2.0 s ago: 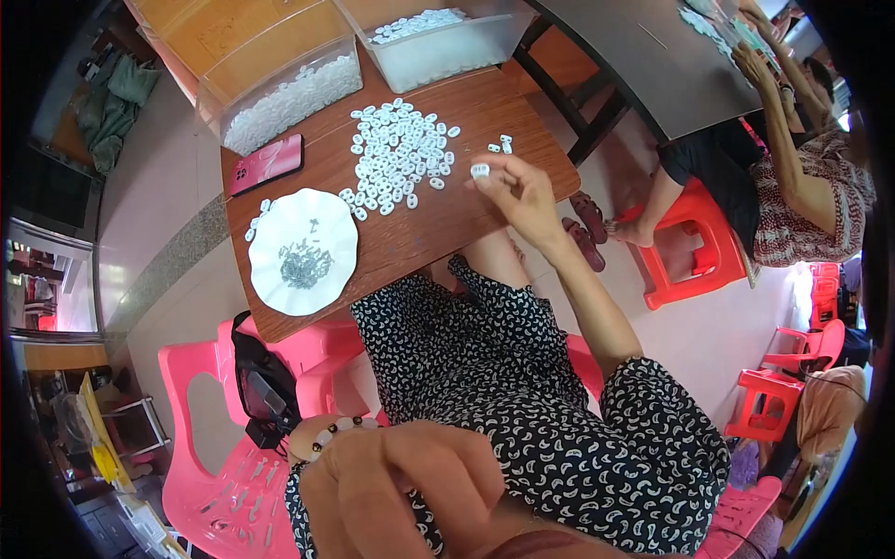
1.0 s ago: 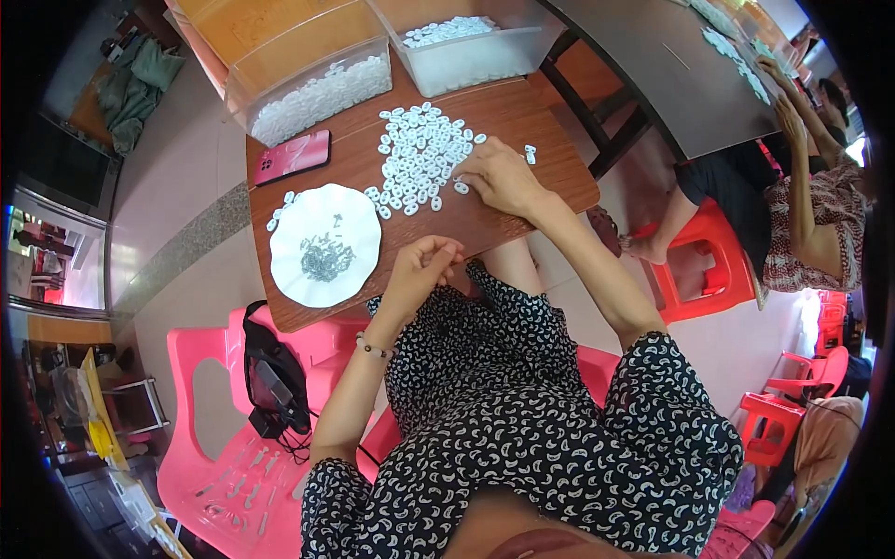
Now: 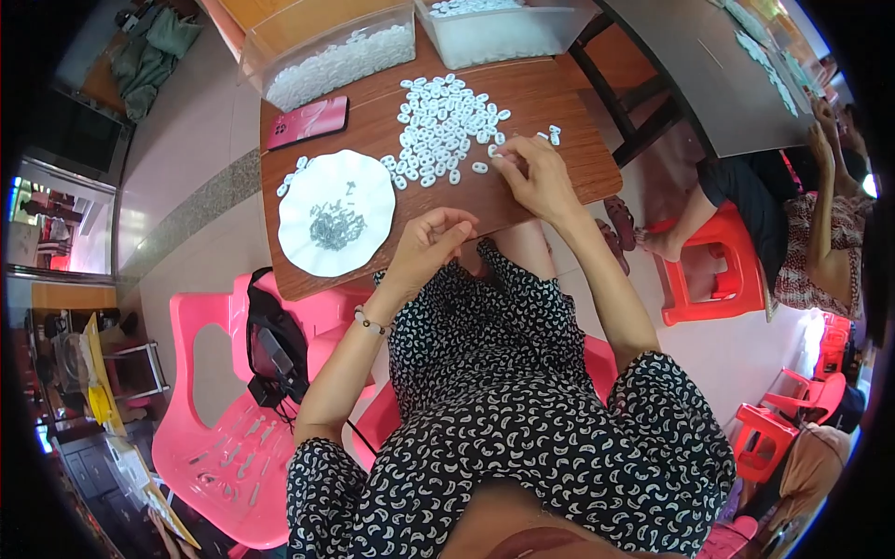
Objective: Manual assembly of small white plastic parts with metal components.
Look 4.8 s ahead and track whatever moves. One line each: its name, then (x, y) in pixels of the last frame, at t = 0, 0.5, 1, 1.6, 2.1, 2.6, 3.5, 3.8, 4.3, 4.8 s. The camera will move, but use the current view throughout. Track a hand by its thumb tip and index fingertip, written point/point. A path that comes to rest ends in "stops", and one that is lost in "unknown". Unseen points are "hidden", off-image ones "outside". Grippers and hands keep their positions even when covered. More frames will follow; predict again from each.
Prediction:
small white two-hole plastic insert: (494, 150) (522, 215) (517, 225) (511, 227) (488, 228) (460, 230) (489, 223) (499, 221) (497, 229) (494, 234)
left hand: (466, 225)/(473, 223) (327, 209)/(330, 203) (341, 196)/(343, 194) (351, 194)/(346, 192) (349, 179)/(348, 182) (448, 222)/(452, 237) (476, 224)/(482, 230) (476, 222)/(482, 229) (480, 232)/(482, 238) (484, 235)/(483, 242)
right hand: (502, 161)/(505, 153) (524, 218)/(528, 212) (520, 228)/(522, 221) (512, 230)/(516, 225) (507, 227)/(510, 222) (467, 238)/(467, 222) (497, 234)/(497, 225) (504, 226)/(499, 212) (504, 230)/(501, 235) (502, 235)/(502, 240)

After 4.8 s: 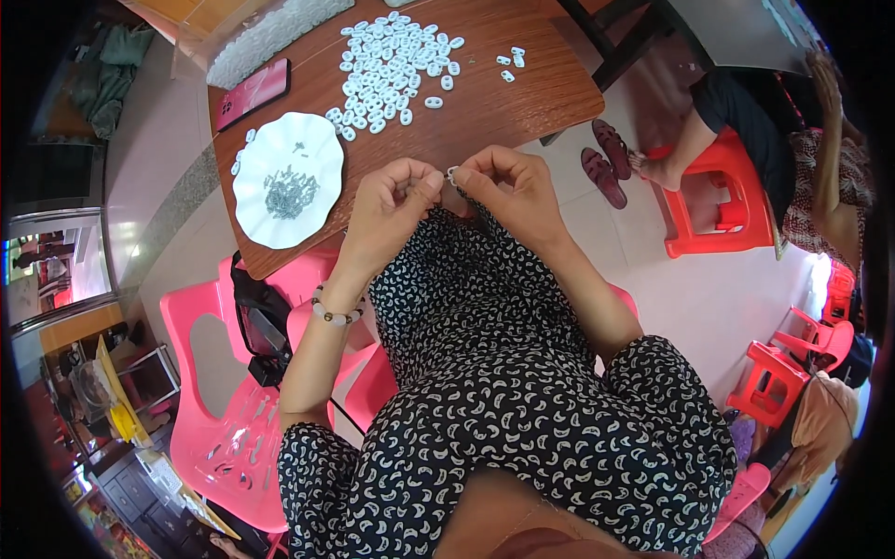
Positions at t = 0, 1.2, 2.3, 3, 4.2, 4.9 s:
left hand: (440, 178)/(442, 186) (439, 183)/(440, 192) (436, 179)/(443, 175) (435, 182)/(440, 171) (443, 186)/(460, 196) (421, 182)/(431, 183)
right hand: (460, 175)/(463, 180) (460, 178)/(463, 184) (460, 174)/(463, 180) (471, 172)/(465, 162) (469, 196)/(469, 190) (460, 179)/(462, 163)

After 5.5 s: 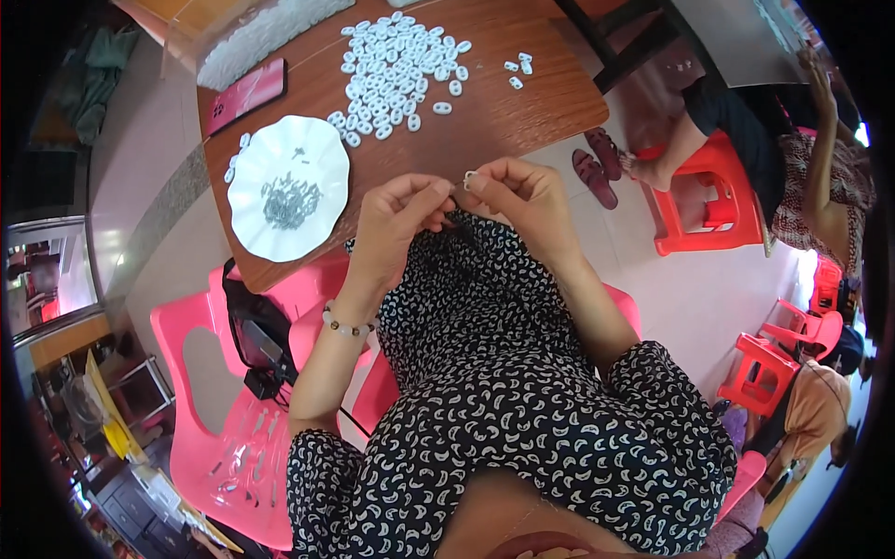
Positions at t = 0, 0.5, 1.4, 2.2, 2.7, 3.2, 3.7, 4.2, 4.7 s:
small white two-hole plastic insert: (470, 179) (465, 186) (458, 191) (458, 196) (460, 195) (463, 193) (539, 102) hidden hidden
left hand: (440, 185)/(451, 188) (444, 187)/(452, 190) (446, 192)/(450, 194) (446, 196)/(450, 199) (447, 195)/(452, 199) (450, 195)/(454, 198) (414, 187)/(425, 197) (406, 186)/(415, 197) (405, 181)/(414, 196)
right hand: (476, 183)/(471, 182) (470, 186)/(471, 191) (464, 191)/(472, 200) (465, 193)/(471, 202) (467, 197)/(471, 202) (471, 192)/(473, 199) (541, 102)/(551, 114) (485, 92)/(494, 88) (461, 69)/(453, 62)

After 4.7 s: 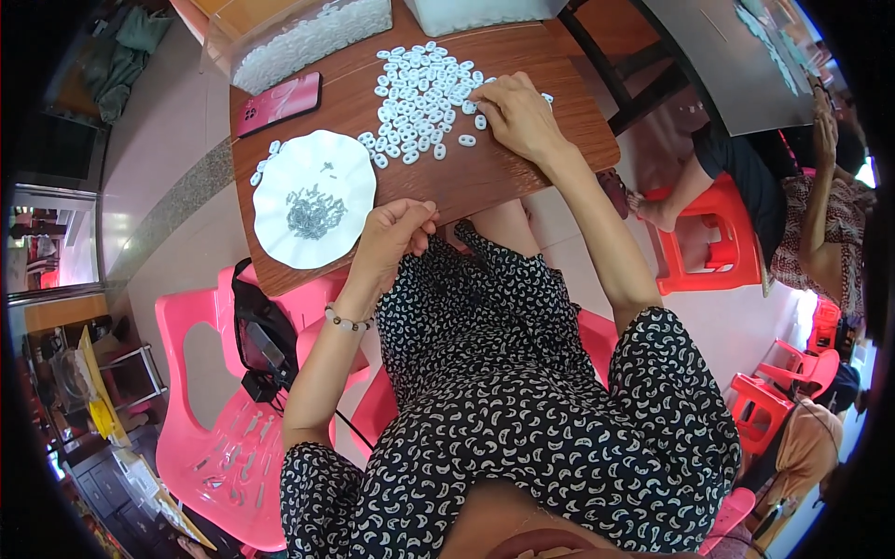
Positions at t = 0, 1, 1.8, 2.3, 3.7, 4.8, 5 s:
left hand: (428, 204)/(435, 219) (427, 203)/(434, 218) (444, 147)/(453, 149) (439, 152)/(444, 158) (462, 197)/(472, 202) (459, 207)/(468, 212) (464, 211)/(470, 216)
right hand: (488, 103)/(480, 96) (473, 107)/(472, 99) (464, 138)/(462, 137) (475, 138)/(471, 133) (488, 205)/(480, 200) (487, 207)/(488, 211) (490, 213)/(493, 213)

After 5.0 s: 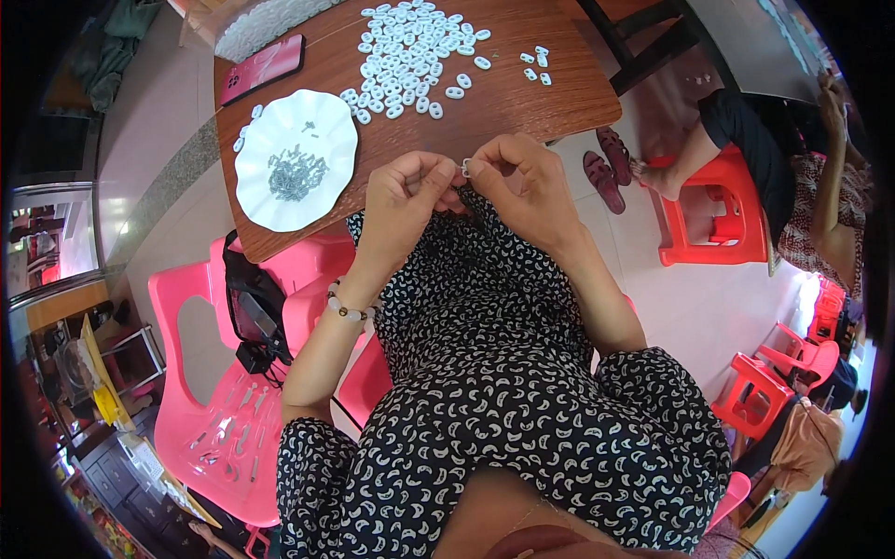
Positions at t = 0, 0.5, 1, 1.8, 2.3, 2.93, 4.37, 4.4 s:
small white two-hole plastic insert: (467, 168) (467, 172) (468, 175) (469, 170) (466, 170) (466, 169) (500, 152) (498, 152)
tiny metal pin: (459, 168) (460, 172) (461, 171) (462, 169) hidden hidden (490, 148) (487, 149)
left hand: (451, 164)/(459, 171) (456, 169)/(460, 174) (459, 173)/(463, 176) (447, 162)/(460, 174) (454, 167)/(463, 173) (453, 163)/(462, 170) (435, 125)/(439, 115) (438, 127)/(442, 117)
right hand: (479, 167)/(484, 167) (480, 171)/(485, 170) (480, 173)/(486, 175) (476, 168)/(480, 175) (476, 169)/(480, 173) (475, 168)/(479, 172) (512, 152)/(506, 159) (509, 152)/(503, 160)

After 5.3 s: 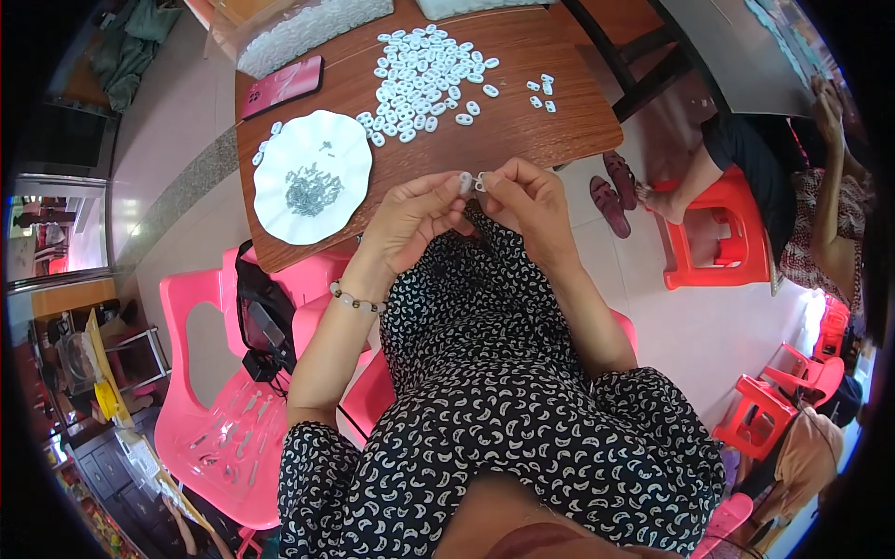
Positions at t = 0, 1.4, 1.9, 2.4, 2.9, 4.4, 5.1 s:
white oval plastic shell: (464, 182) (463, 180) (464, 181) (465, 181) (464, 181) (481, 194) (485, 196)
small white two-hole plastic insert: (481, 182) (486, 188) (483, 189) (483, 190) (485, 190) (489, 200) (491, 205)
left hand: (450, 181)/(464, 179) (452, 180)/(462, 174) (452, 181)/(463, 177) (454, 182)/(462, 176) (453, 180)/(462, 176) (463, 194)/(476, 188) (467, 193)/(478, 200)
right hand: (491, 178)/(490, 191) (491, 187)/(496, 198) (489, 187)/(497, 200) (490, 188)/(495, 201) (489, 188)/(497, 200) (493, 203)/(484, 177) (493, 212)/(475, 180)

